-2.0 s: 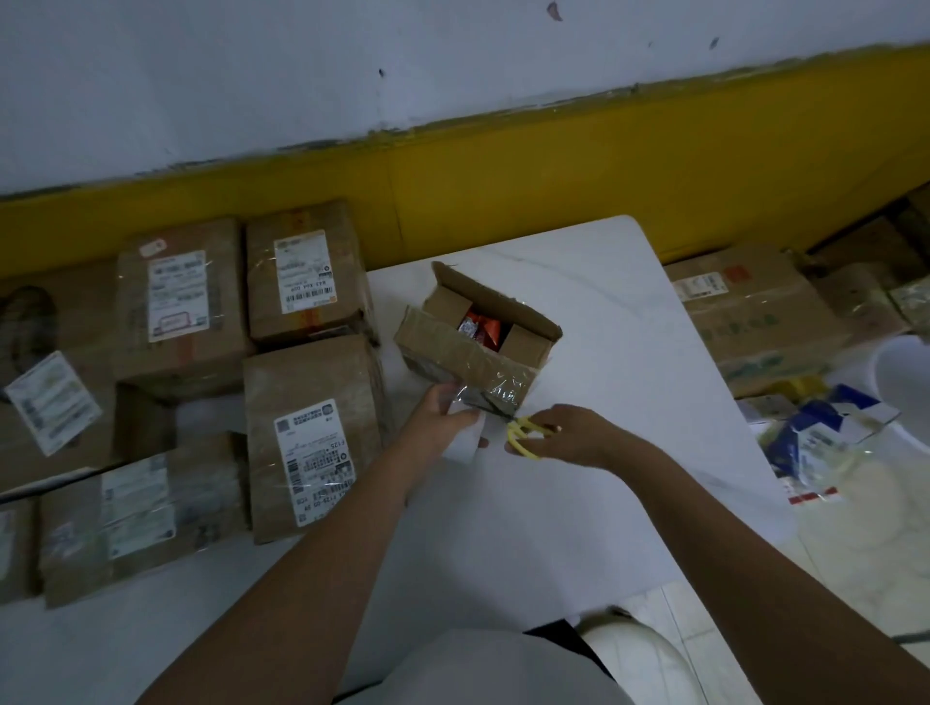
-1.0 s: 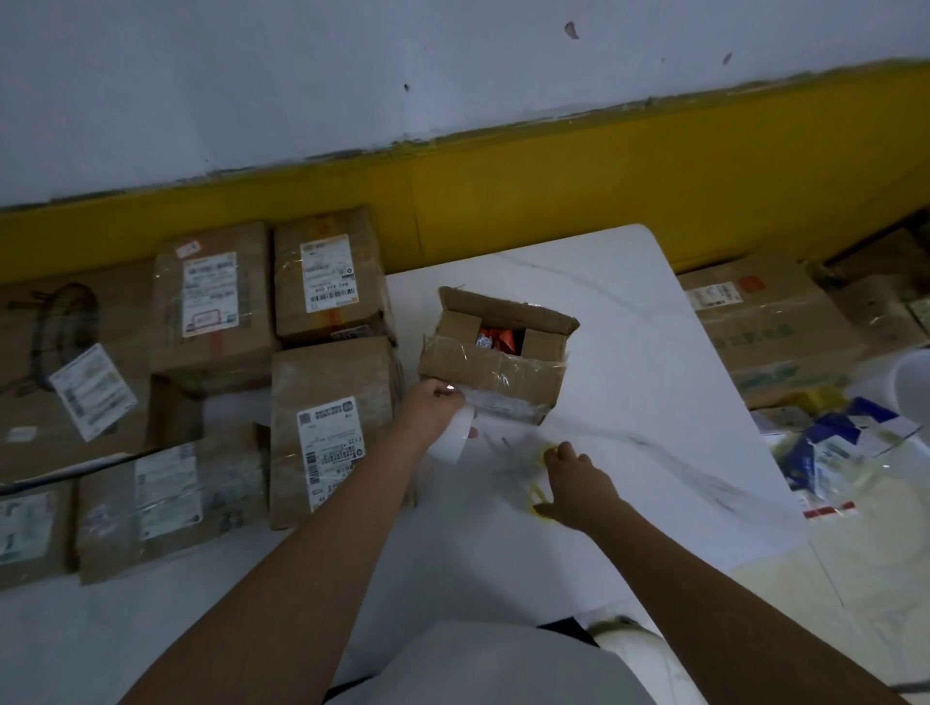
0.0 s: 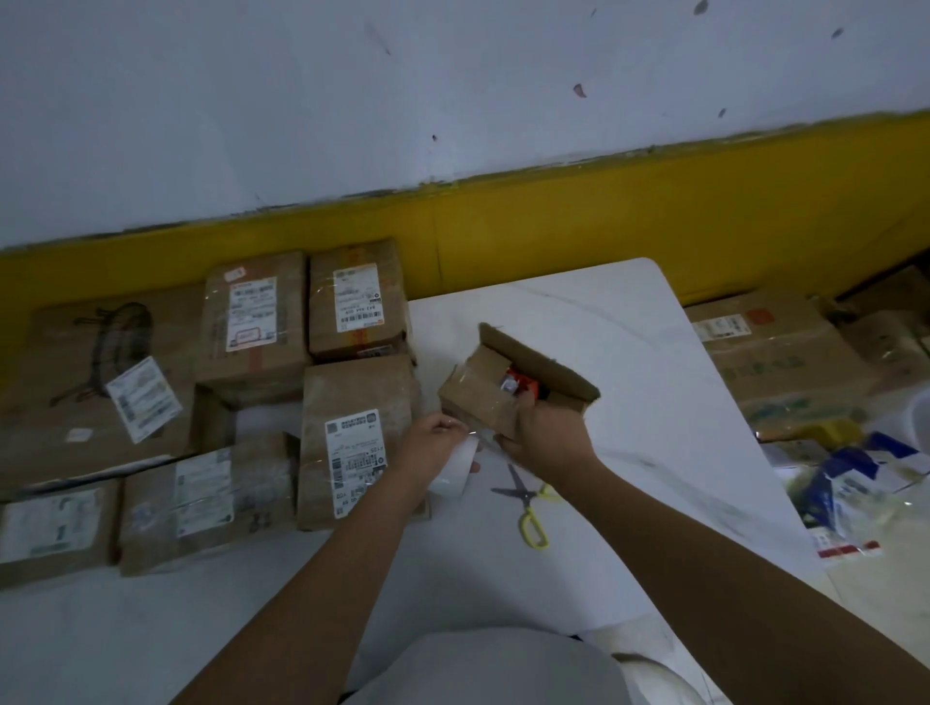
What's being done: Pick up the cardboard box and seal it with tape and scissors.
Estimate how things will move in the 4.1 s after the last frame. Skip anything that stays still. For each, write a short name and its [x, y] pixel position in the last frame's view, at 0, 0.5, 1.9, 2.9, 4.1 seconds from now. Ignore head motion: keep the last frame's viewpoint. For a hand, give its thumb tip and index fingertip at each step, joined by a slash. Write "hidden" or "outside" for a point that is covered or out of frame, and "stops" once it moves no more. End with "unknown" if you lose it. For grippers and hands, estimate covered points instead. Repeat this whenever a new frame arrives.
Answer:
small cardboard box: [511, 390] [519, 406] [517, 418] [532, 425] [551, 419]
roll of clear tape: [455, 465] [456, 460] [489, 359] [442, 329] [666, 404]
left hand: [466, 432]/[465, 431] [462, 416]/[464, 415] [471, 349]/[468, 354] [468, 375]/[477, 351] [514, 452]/[513, 368]
right hand: [502, 435]/[524, 409] [525, 415]/[561, 332] [508, 353]/[520, 385] [482, 331]/[490, 366] [626, 383]/[667, 418]

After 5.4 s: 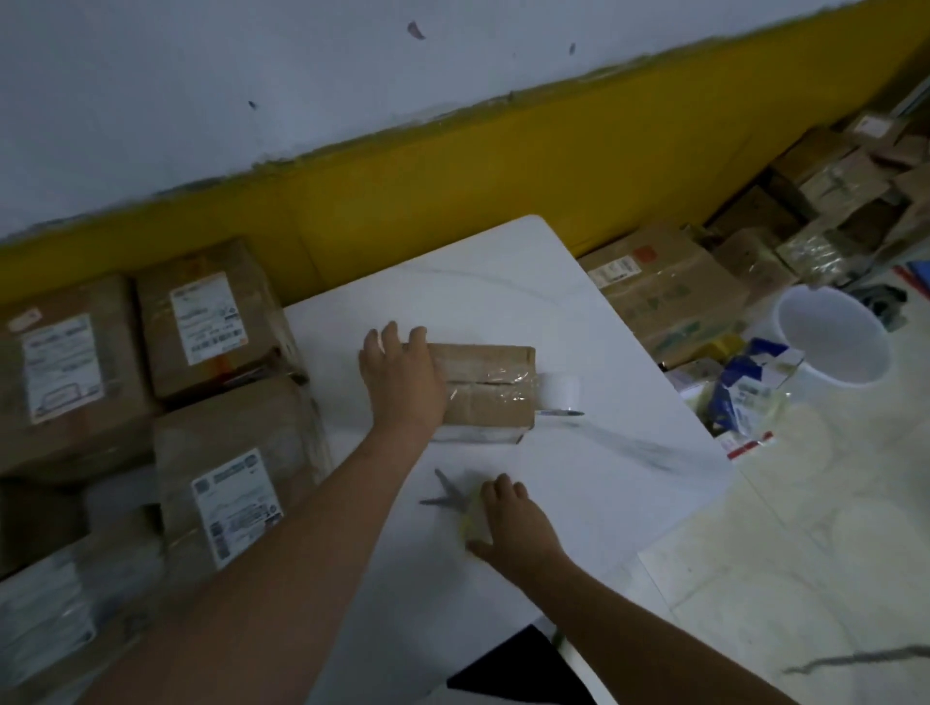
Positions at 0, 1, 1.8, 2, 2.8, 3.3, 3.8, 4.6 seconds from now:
small cardboard box: [466, 392] [431, 367] [429, 317] [437, 310] [434, 313] stops
roll of clear tape: [559, 394] [559, 394] [559, 394] [559, 394] [482, 372] [473, 378] [475, 383] [447, 543]
yellow-handled scissors: [468, 509] [584, 375] [558, 370] [542, 328] [454, 316] [530, 372] [507, 366] [515, 451]
left hand: [430, 357]/[417, 332] [551, 429]/[538, 440] [444, 347]/[433, 346] [435, 343]/[427, 338] [481, 375]/[478, 369] [480, 372]/[470, 364] [479, 382]/[482, 371] [451, 468]/[450, 470]
right hand: [466, 541]/[485, 498] [583, 371]/[601, 373] [561, 382]/[581, 367] [542, 345]/[564, 331] [461, 327]/[473, 301] [525, 383]/[539, 380] [510, 369]/[517, 374] [546, 473]/[538, 468]

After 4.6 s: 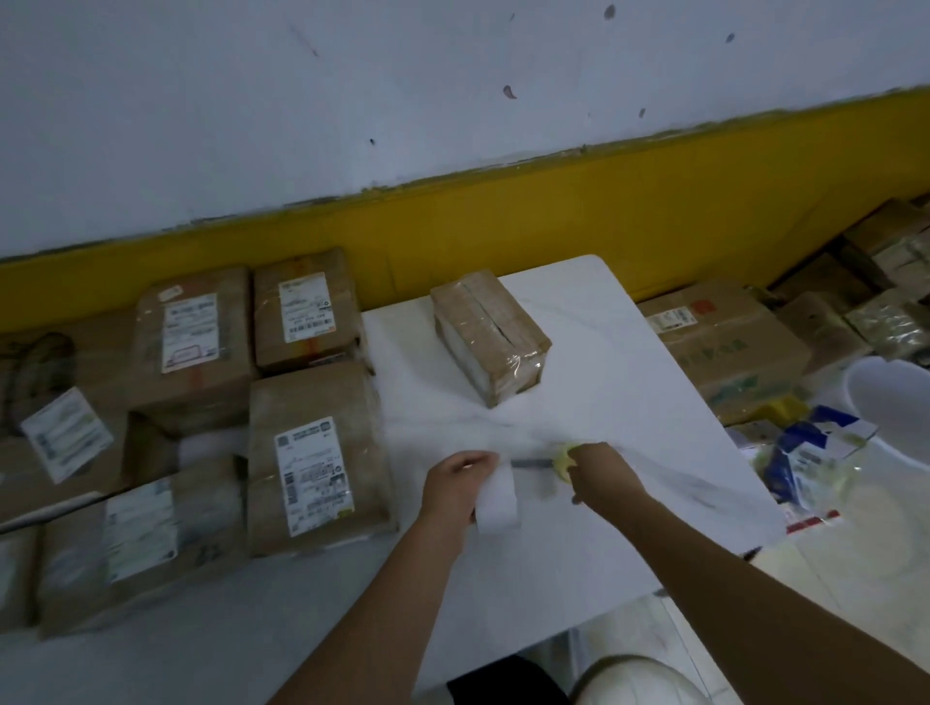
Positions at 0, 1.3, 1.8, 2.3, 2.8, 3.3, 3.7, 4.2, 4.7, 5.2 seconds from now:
small cardboard box: [490, 337] [490, 337] [490, 337] [490, 337] [489, 329] [491, 346] [421, 303] [389, 353] [385, 393] [474, 526]
roll of clear tape: [496, 496] outside outside stops
left hand: [497, 456]/[497, 458] [314, 681]/[311, 676] [308, 672]/[271, 666] [435, 427]/[443, 420] [460, 285]/[448, 266] [462, 305]/[436, 314] [362, 231]/[314, 227] [293, 348]/[293, 300] [325, 369]/[203, 205] [464, 541]/[413, 435]
right hand: [585, 485]/[578, 480] outside [335, 681]/[372, 687] [531, 422]/[521, 444] [524, 343]/[523, 351] [511, 332]/[521, 371] [469, 247]/[498, 262] [351, 212]/[384, 169] [373, 285]/[515, 242] [486, 490]/[499, 489]

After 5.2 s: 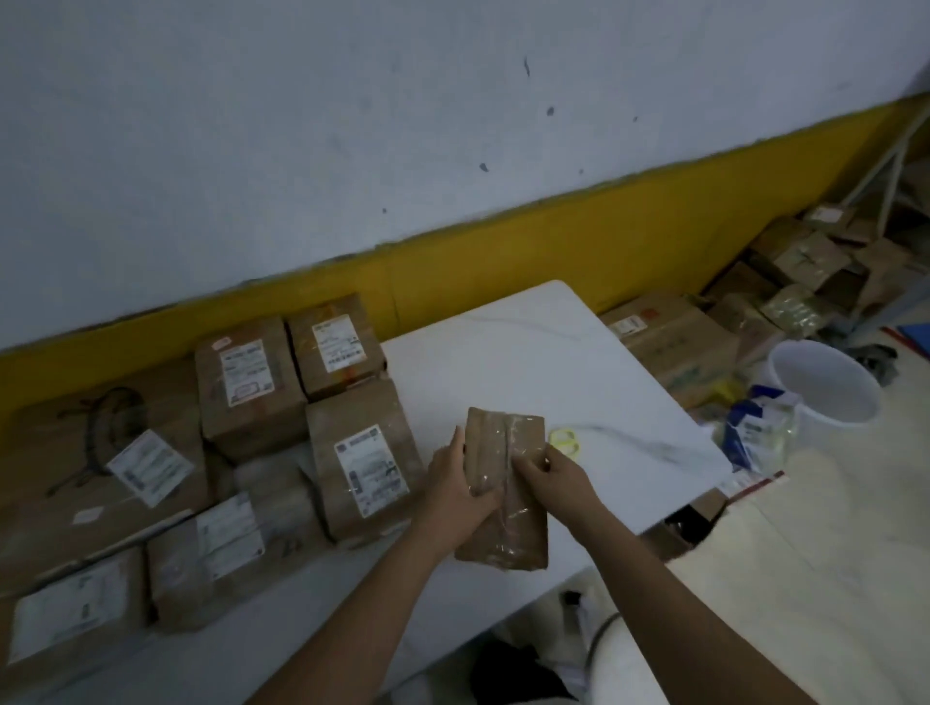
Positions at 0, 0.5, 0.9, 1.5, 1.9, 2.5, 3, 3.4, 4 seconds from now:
small cardboard box: [504, 490] [492, 490] [485, 507] stops
roll of clear tape: outside outside outside [403, 660] [441, 558] [478, 455] [464, 440] [468, 457] [419, 469]
left hand: [507, 486]/[456, 421] [392, 562]/[396, 575] [395, 681]/[402, 698] [393, 613]/[389, 623] [446, 519]/[445, 506] [500, 448]/[493, 431] [439, 446]/[465, 423] [441, 464]/[482, 420] [396, 457]/[408, 420]
right hand: [516, 449]/[522, 453] [454, 531]/[447, 520] [433, 682]/[436, 691] [389, 616]/[391, 624] [467, 495]/[465, 506] [526, 453]/[532, 456] [518, 455]/[522, 459] [526, 485]/[527, 491] [535, 540]/[536, 549]

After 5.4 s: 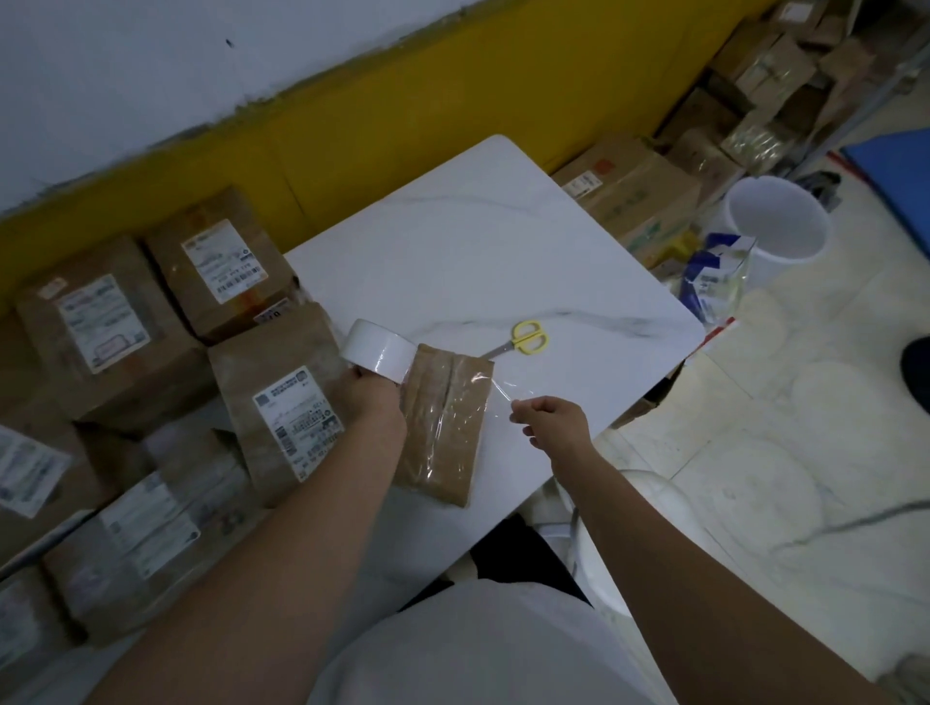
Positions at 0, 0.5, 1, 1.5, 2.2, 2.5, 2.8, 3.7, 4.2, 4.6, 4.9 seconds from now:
small cardboard box: [442, 424] [442, 424] [503, 438] [516, 437] [521, 426] [510, 425] [538, 416] [520, 421] [518, 421] [514, 384] [498, 330]
roll of clear tape: [378, 353] [401, 371] [428, 387] [476, 382] [494, 381] [450, 402] [461, 392] [442, 402] [486, 376] [472, 335] [454, 256]
left hand: [376, 373]/[376, 364] [399, 391]/[407, 389] [448, 409]/[446, 402] [493, 375]/[476, 389] [474, 389]/[464, 370] [439, 409]/[427, 378] [445, 405]/[434, 376] [414, 415]/[407, 398] [479, 378]/[453, 372] [450, 343]/[442, 345] [419, 252]/[400, 230]
right hand: [516, 402]/[516, 412] [506, 413]/[522, 414] [546, 373]/[521, 404] [569, 372]/[545, 399] [541, 364]/[537, 382] [536, 360]/[537, 372] [566, 352]/[552, 379] [545, 357]/[527, 385] [528, 353]/[545, 361] [524, 304]/[532, 328] [502, 246]/[516, 263]

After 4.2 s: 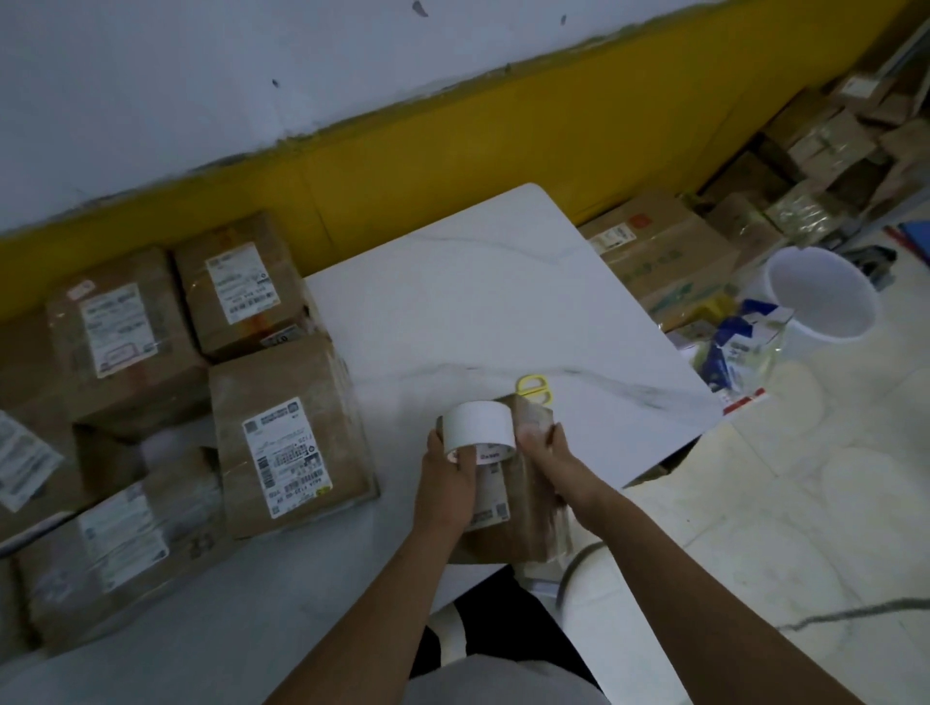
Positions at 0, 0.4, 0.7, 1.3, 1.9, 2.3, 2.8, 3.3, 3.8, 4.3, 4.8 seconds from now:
small cardboard box: [503, 486] [500, 449] [484, 397] [475, 352] [446, 455] [503, 498] [511, 481] [522, 459] [522, 459] [551, 393] [546, 398]
roll of clear tape: [478, 432] [466, 391] [449, 318] [319, 264] [438, 390] [499, 445] [440, 473] [446, 483] [459, 489] [496, 449] [478, 460]
yellow-handled scissors: [530, 390] [530, 390] [530, 390] [530, 390] [530, 390] [530, 390] [530, 390] [526, 392] [540, 401] [494, 363] [528, 422]
left hand: [468, 434]/[446, 422] [440, 398]/[435, 396] [411, 311]/[400, 284] [287, 252]/[285, 247] [414, 389]/[399, 358] [492, 462]/[456, 424] [426, 512]/[420, 459] [465, 459]/[448, 453] [475, 456]/[461, 448] [510, 413]/[494, 415] [497, 426]/[492, 411]
right hand: [521, 417]/[543, 422] [520, 370]/[530, 390] [496, 316]/[515, 328] [551, 281]/[489, 301] [477, 374]/[459, 372] [528, 438]/[507, 440] [541, 417]/[527, 437] [541, 397]/[531, 393] [570, 406]/[559, 406] [498, 371]/[502, 378] [519, 418]/[528, 436]

